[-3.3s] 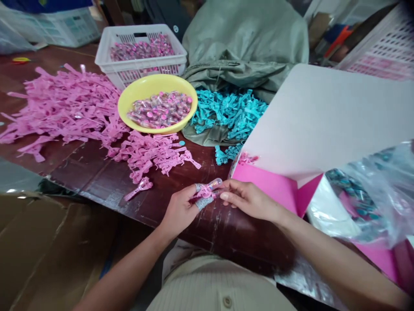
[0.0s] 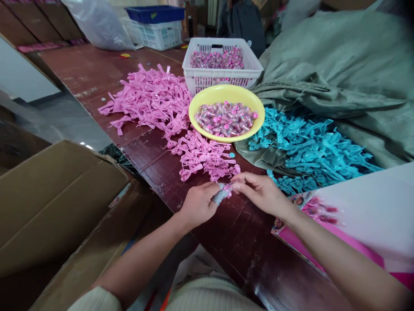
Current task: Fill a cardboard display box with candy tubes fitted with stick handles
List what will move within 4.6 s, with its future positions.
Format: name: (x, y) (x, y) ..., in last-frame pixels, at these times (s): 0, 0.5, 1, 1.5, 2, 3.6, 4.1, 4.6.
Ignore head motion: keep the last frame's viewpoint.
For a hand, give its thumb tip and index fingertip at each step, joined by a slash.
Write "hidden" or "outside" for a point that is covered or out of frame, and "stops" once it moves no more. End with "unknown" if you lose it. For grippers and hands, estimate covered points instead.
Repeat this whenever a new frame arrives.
pink cardboard display box with white lid: (353, 229) (353, 229) (353, 229) (353, 229) (353, 229) (330, 204) (295, 184) (311, 190)
pink plastic stick handle: (223, 190) (219, 185) (233, 198) (264, 226) (304, 256) hidden hidden hidden
clear candy tube with pink cap: (233, 186) (223, 174) (238, 186) (277, 220) (323, 256) hidden hidden hidden
clear candy tube with pink cap: hidden (230, 130) (252, 200) (283, 235) (326, 271) hidden hidden hidden
left hand: (216, 197)/(224, 200) (232, 192)/(225, 187) (244, 207)/(239, 201) (274, 237)/(274, 223) (310, 274)/(300, 245) (283, 201)/(279, 190) (281, 193)/(279, 190) (295, 202)/(293, 192)
right hand: (232, 186)/(231, 188) (231, 131)/(228, 130) (261, 206)/(250, 196) (295, 236)/(281, 237) (334, 291)/(314, 248) outside outside (373, 246)/outside

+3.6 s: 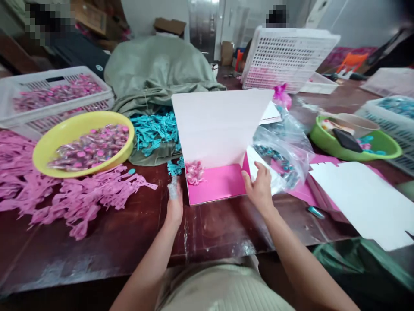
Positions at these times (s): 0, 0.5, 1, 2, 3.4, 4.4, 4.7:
pink cardboard display box with white lid: (217, 160) (201, 160) (211, 156) (226, 152) stops
pink plastic stick handle: hidden hidden hidden (67, 217) (159, 224) (187, 220) (188, 216)
clear candy tube with pink cap: hidden hidden hidden hidden (180, 218) (199, 210) (198, 208)
clear candy tube with pink cap: hidden hidden hidden hidden (184, 227) (201, 217) (199, 217)
pink plastic stick handle: hidden hidden hidden hidden (160, 215) (169, 211) (169, 211)
left hand: (171, 186)/(178, 177) (168, 181)/(177, 177) (177, 180)/(183, 172) (73, 215)/(71, 210) (159, 225)/(157, 223) (187, 223)/(194, 220) (187, 218)/(193, 215)
right hand: (240, 175)/(248, 163) (252, 171)/(260, 155) (203, 176)/(199, 148) (83, 175)/(73, 171) (184, 216)/(179, 218) (201, 216)/(195, 209) (197, 215)/(194, 206)

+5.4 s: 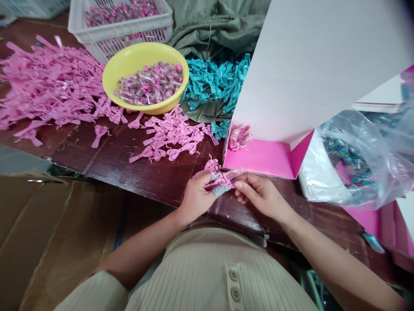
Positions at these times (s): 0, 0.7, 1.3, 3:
pink plastic stick handle: (221, 180) (224, 189) (239, 148) hidden
clear candy tube with pink cap: (234, 174) (239, 183) (248, 146) hidden
clear candy tube with pink cap: (235, 184) (242, 196) (249, 152) hidden
left hand: (230, 186)/(227, 178) (235, 196)/(234, 188) (215, 170)/(207, 153) (161, 156)/(168, 162)
right hand: (237, 184)/(234, 187) (248, 181)/(240, 175) (250, 157)/(246, 150) (142, 95)/(137, 90)

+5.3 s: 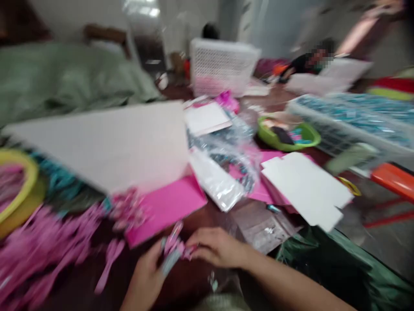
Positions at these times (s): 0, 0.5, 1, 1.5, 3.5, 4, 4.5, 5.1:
pink plastic stick handle: (111, 257) (111, 257) (111, 257) (111, 257) (111, 257) (111, 257) (114, 261) outside
pink plastic stick handle: (176, 247) (153, 287) outside (144, 245) hidden hidden hidden hidden
clear candy tube with pink cap: (175, 232) (160, 262) (162, 303) (154, 237) hidden hidden hidden hidden
clear candy tube with pink cap: (191, 251) (172, 279) outside (156, 241) hidden hidden hidden hidden
left hand: (184, 257)/(181, 252) (160, 299)/(164, 277) outside (101, 275)/(89, 244) unknown
right hand: (193, 264)/(186, 257) (178, 290)/(165, 280) outside (143, 261)/(142, 242) outside outside outside outside

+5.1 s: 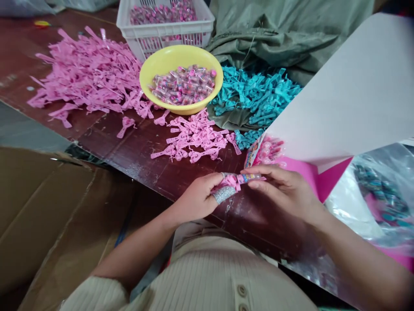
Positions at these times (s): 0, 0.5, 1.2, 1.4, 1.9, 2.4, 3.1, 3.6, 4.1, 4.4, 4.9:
pink plastic stick handle: (231, 181) (208, 172) (184, 153) (193, 150) (239, 172) (296, 179) (287, 142) hidden hidden hidden hidden
clear candy tube with pink cap: (250, 178) (215, 167) (188, 144) (196, 141) (246, 160) (312, 176) (299, 142) hidden hidden hidden hidden
clear candy tube with pink cap: hidden hidden hidden (198, 114) (258, 175) (308, 184) (298, 147) hidden hidden hidden hidden
left hand: (232, 189)/(237, 188) (203, 177)/(207, 172) (194, 158)/(193, 150) (202, 159)/(202, 155) (251, 182)/(249, 174) (288, 182)/(282, 181) (275, 154)/(278, 143) (278, 161)/(281, 144) (199, 159)/(202, 151) (196, 170)/(202, 170) (193, 165)/(196, 156)
right hand: (249, 184)/(242, 173) (211, 168)/(220, 174) unknown

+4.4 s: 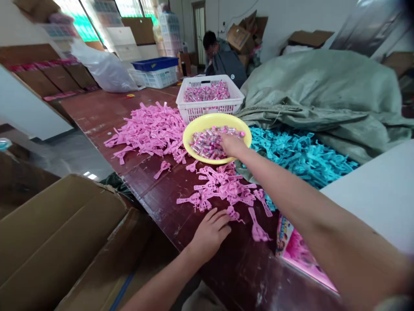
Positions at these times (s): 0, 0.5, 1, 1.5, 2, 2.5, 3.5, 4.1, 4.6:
pink plastic stick handle: (233, 213) (227, 213) (208, 221) (246, 242) (266, 270) (262, 260) outside (337, 226) hidden
clear candy tube with pink cap: hidden hidden (219, 146) (260, 244) (278, 279) (265, 243) outside (361, 231) hidden
clear candy tube with pink cap: hidden hidden hidden (262, 252) (279, 254) (288, 272) outside (363, 239) hidden
left hand: (225, 228)/(231, 230) (221, 220)/(225, 209) (212, 225)/(214, 219) (234, 246)/(246, 250) (247, 264)/(260, 263) (270, 277)/(266, 264) (388, 284)/(378, 234) (302, 226)/(312, 214) (247, 232)/(258, 222)
right hand: (221, 145)/(219, 139) (217, 152)/(219, 148) (218, 157)/(218, 153) (263, 249)/(247, 242) (272, 262)/(261, 249) (288, 287)/(278, 267) outside (351, 237)/(350, 230) (322, 218)/(315, 206)

